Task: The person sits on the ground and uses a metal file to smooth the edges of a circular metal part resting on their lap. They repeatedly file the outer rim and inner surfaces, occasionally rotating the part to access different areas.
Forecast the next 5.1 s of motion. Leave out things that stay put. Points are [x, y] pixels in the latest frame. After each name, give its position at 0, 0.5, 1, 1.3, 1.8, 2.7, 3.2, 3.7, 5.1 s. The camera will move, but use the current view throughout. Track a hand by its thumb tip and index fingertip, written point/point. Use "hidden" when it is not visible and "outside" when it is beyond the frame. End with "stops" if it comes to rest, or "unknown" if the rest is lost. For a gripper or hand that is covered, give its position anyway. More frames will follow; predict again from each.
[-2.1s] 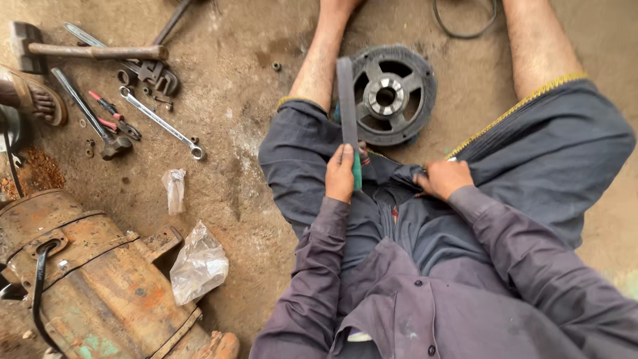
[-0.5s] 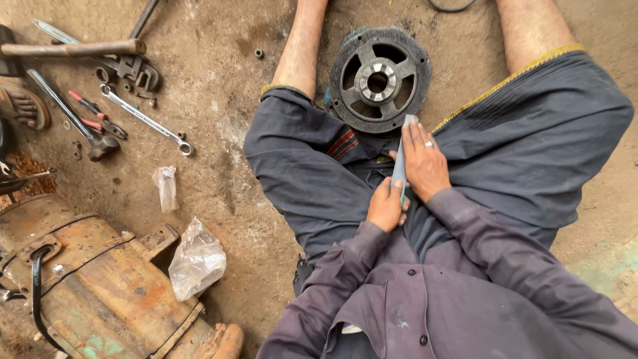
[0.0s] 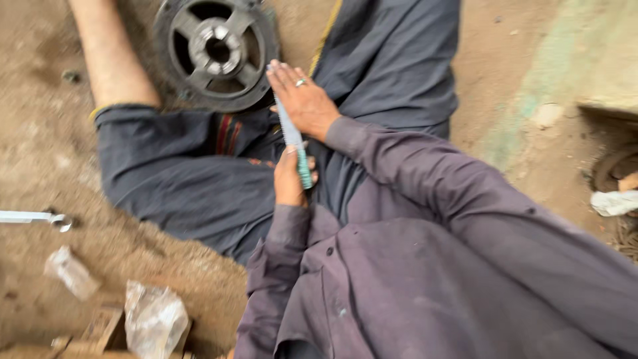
metal file with green handle: [291, 135] [289, 105] [296, 113] [297, 113] [291, 94] [286, 83] [287, 78] [297, 94] [295, 120]
left hand: [289, 148]/[306, 147] [295, 139]/[317, 136] [298, 137]/[321, 135] [301, 134]/[322, 132] [300, 124]/[318, 123] [297, 114]/[316, 111] [300, 107]/[319, 106] [302, 107]/[319, 107] [300, 145]/[319, 143]
right hand: [264, 104]/[258, 55] [271, 95]/[269, 54] [300, 85]/[274, 55] [300, 81]/[272, 53] [298, 74]/[269, 42] [291, 61]/[261, 29] [293, 55]/[261, 23] [292, 56]/[259, 24] [284, 99]/[277, 72]

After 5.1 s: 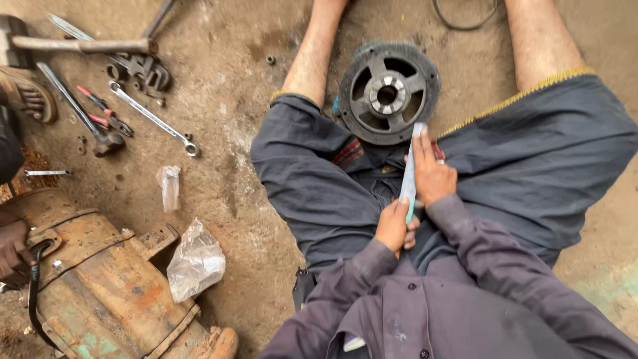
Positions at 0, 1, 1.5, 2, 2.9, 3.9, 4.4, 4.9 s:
metal file with green handle: [411, 174] [403, 176] [410, 170] [421, 143] [433, 134] [433, 174] [427, 156] [427, 156]
left hand: [404, 195]/[419, 202] [397, 200]/[412, 208] [402, 192]/[418, 200] [412, 179]/[429, 185] [433, 162]/[448, 168] [429, 202]/[447, 207] [424, 186]/[441, 192] [422, 184]/[441, 189]
right hand: [410, 153]/[419, 131] [406, 158]/[412, 135] [412, 151]/[419, 129] [422, 136]/[428, 110] [427, 120]/[428, 92] [425, 155]/[428, 130] [423, 140]/[428, 115] [438, 140]/[429, 112]

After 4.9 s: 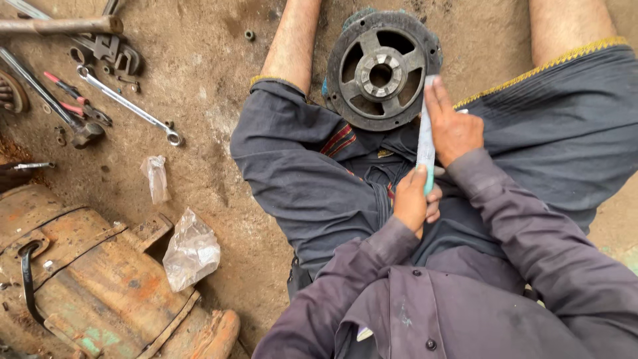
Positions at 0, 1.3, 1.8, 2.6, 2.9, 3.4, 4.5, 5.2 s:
metal file with green handle: [427, 137] [414, 151] [418, 146] [418, 142] [419, 145] [418, 144] [426, 135] [428, 129]
left hand: [420, 168]/[441, 173] [402, 178]/[423, 185] [402, 177]/[422, 184] [400, 175]/[412, 192] [402, 177]/[414, 194] [401, 173]/[414, 190] [406, 170]/[423, 188] [414, 156]/[433, 171]
right hand: [439, 119]/[430, 87] [430, 130]/[425, 101] [435, 126]/[436, 98] [419, 118]/[430, 107] [419, 121]/[432, 109] [419, 119]/[428, 110] [422, 111]/[432, 108] [425, 97]/[436, 98]

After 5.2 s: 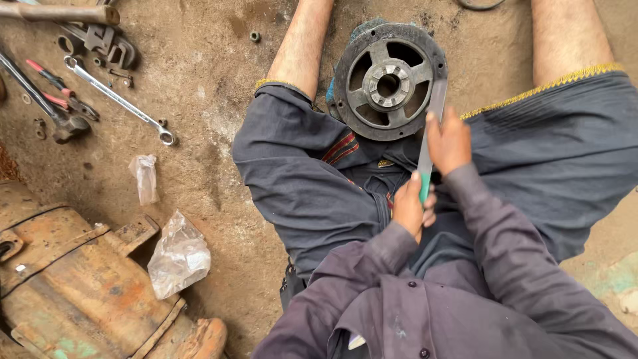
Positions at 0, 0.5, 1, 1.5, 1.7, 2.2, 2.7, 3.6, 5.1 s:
metal file with green handle: [430, 141] [428, 167] [442, 149] [446, 138] [441, 118] [436, 140] [412, 152] [423, 136] [424, 150]
left hand: [415, 167]/[433, 182] [432, 201]/[441, 208] [444, 181]/[462, 187] [447, 167]/[465, 173] [442, 146]/[460, 157] [433, 163]/[447, 169] [408, 179]/[411, 187] [420, 174]/[427, 178] [427, 177]/[434, 182]
right hand: [428, 109]/[438, 110] [428, 147]/[441, 124] [435, 127]/[447, 97] [435, 118]/[446, 89] [433, 103]/[447, 71] [433, 110]/[450, 84] [418, 126]/[433, 105] [427, 107]/[433, 88] [434, 110]/[436, 94]

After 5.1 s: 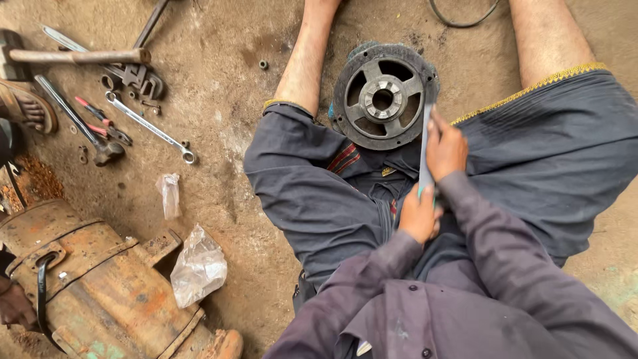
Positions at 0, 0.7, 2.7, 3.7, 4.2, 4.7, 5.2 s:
metal file with green handle: [426, 157] [429, 142] [389, 201] [403, 167] [408, 170] [410, 184] [358, 114]
left hand: [430, 182]/[438, 187] [435, 175]/[441, 180] outside outside outside [367, 31]/outside [373, 132]/[376, 138]

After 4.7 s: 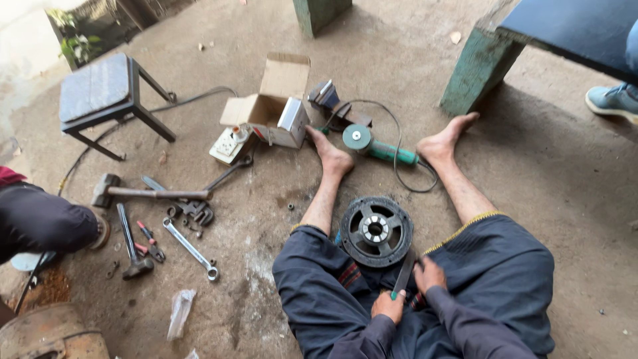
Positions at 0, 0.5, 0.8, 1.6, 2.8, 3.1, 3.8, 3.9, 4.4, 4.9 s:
metal file with green handle: [403, 276] [358, 245] [355, 248] [351, 240] [382, 270] [408, 312] [402, 304] stops
left hand: [366, 180]/[335, 160] [371, 257]/[373, 266] [364, 261]/[371, 266] [359, 252]/[366, 261] [388, 294]/[390, 306] [405, 322]/[415, 336] [401, 312]/[410, 327] stops
right hand: [408, 255]/[416, 241] [396, 207]/[403, 197] [376, 187]/[383, 187] [374, 206]/[374, 203] [402, 294]/[408, 271] [400, 298]/[416, 270] [404, 289]/[412, 266] stops

